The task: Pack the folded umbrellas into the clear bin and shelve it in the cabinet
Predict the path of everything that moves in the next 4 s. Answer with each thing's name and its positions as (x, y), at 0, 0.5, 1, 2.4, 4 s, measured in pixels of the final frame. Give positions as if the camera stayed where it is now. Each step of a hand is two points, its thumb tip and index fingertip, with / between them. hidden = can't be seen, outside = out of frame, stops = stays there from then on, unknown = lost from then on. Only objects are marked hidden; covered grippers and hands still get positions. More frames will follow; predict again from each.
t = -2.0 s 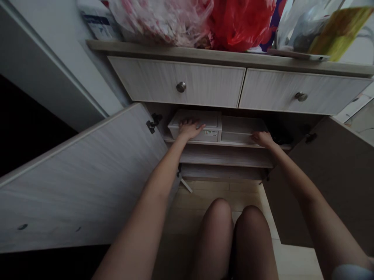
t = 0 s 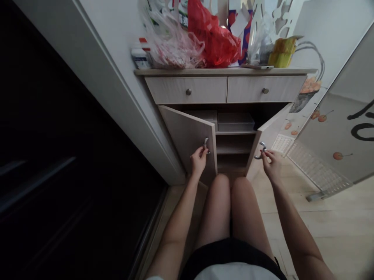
left cabinet door: (192, 144) (196, 140) stops
right cabinet door: (267, 140) (255, 138) stops
left hand: (207, 149)/(207, 148) (220, 135)/(219, 135) (222, 129)/(221, 130) (221, 126)/(222, 126) (216, 122)/(217, 132)
right hand: (263, 153)/(260, 152) (235, 134)/(235, 135) (231, 127)/(231, 130) (228, 123)/(229, 125) (236, 120)/(235, 129)

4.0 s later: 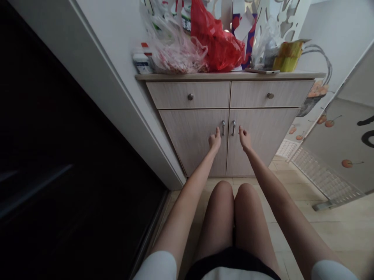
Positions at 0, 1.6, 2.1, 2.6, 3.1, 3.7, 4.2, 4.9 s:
left cabinet door: (198, 143) (160, 168) (144, 168) (142, 162) stops
right cabinet door: (259, 142) hidden (315, 163) (317, 160) stops
clear plastic bin: (239, 127) (239, 127) (239, 127) (239, 127) (238, 127) (237, 126) (240, 133) (239, 169)
left hand: (219, 127)/(220, 138) (139, 181)/(139, 183) (110, 182)/(114, 191) (143, 176)/(140, 171) (223, 130)/(224, 131) (223, 128)/(223, 130) (222, 139)/(223, 141) (215, 181)/(218, 182)

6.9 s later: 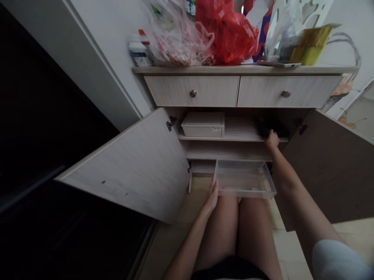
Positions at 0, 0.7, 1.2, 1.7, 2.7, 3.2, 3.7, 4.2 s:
dark patterned folded umbrella: (265, 128) (249, 168) (241, 170) stops
black folded umbrella with strap: (275, 127) (275, 127) (275, 127) (275, 127) (270, 129) (260, 142) (244, 176) (241, 177)
right hand: (265, 138)/(268, 133) (268, 173)/(267, 166) (259, 171)/(254, 166) (257, 163)/(256, 160) (269, 137)/(274, 133) (271, 151)/(273, 151) (266, 181)/(262, 174) (265, 181)/(256, 176)

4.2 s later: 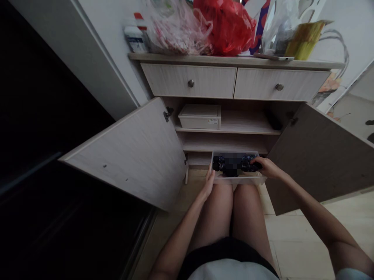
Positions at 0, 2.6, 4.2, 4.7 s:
navy blue folded umbrella: (273, 120) (250, 151) (240, 176) (240, 176)
left hand: (214, 170)/(215, 162) (214, 169)/(215, 163) (196, 134)/(194, 135) (182, 110)/(181, 115)
right hand: (258, 169)/(250, 165) (267, 157)/(267, 155) (261, 163)/(256, 165) (262, 162)/(257, 164)

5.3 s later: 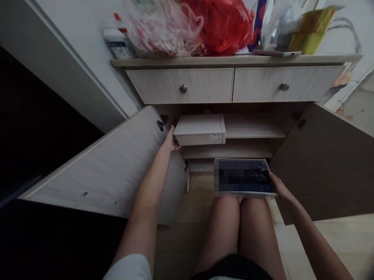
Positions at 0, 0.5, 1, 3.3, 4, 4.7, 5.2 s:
clear plastic bin: (244, 177) (256, 173) (261, 158) hidden hidden hidden hidden
white box case: (200, 130) (195, 135) (199, 151) (231, 130) (231, 128) (230, 120) (230, 118)
left hand: (173, 127)/(180, 135) (168, 137)/(175, 141) (169, 150)/(177, 153) (217, 137)/(214, 135) (222, 145)/(217, 134) (222, 133)/(218, 122) (222, 127)/(217, 117)
right hand: (267, 172)/(262, 173) (281, 172)/(274, 175) (292, 159)/(286, 158) (256, 116)/(246, 120) (238, 144)/(242, 132) (236, 131)/(240, 121) (234, 126)/(239, 116)

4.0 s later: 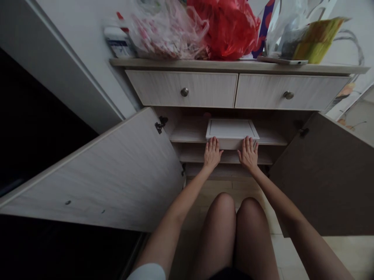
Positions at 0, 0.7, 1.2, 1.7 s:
white box case: (232, 133) (231, 125) (232, 123) (232, 121)
left hand: (222, 150)/(218, 138) (222, 137)/(219, 126) (222, 131)/(218, 121) (222, 129)/(219, 119)
right hand: (238, 150)/(243, 138) (237, 137)/(241, 126) (235, 131)/(240, 121) (235, 130)/(240, 119)

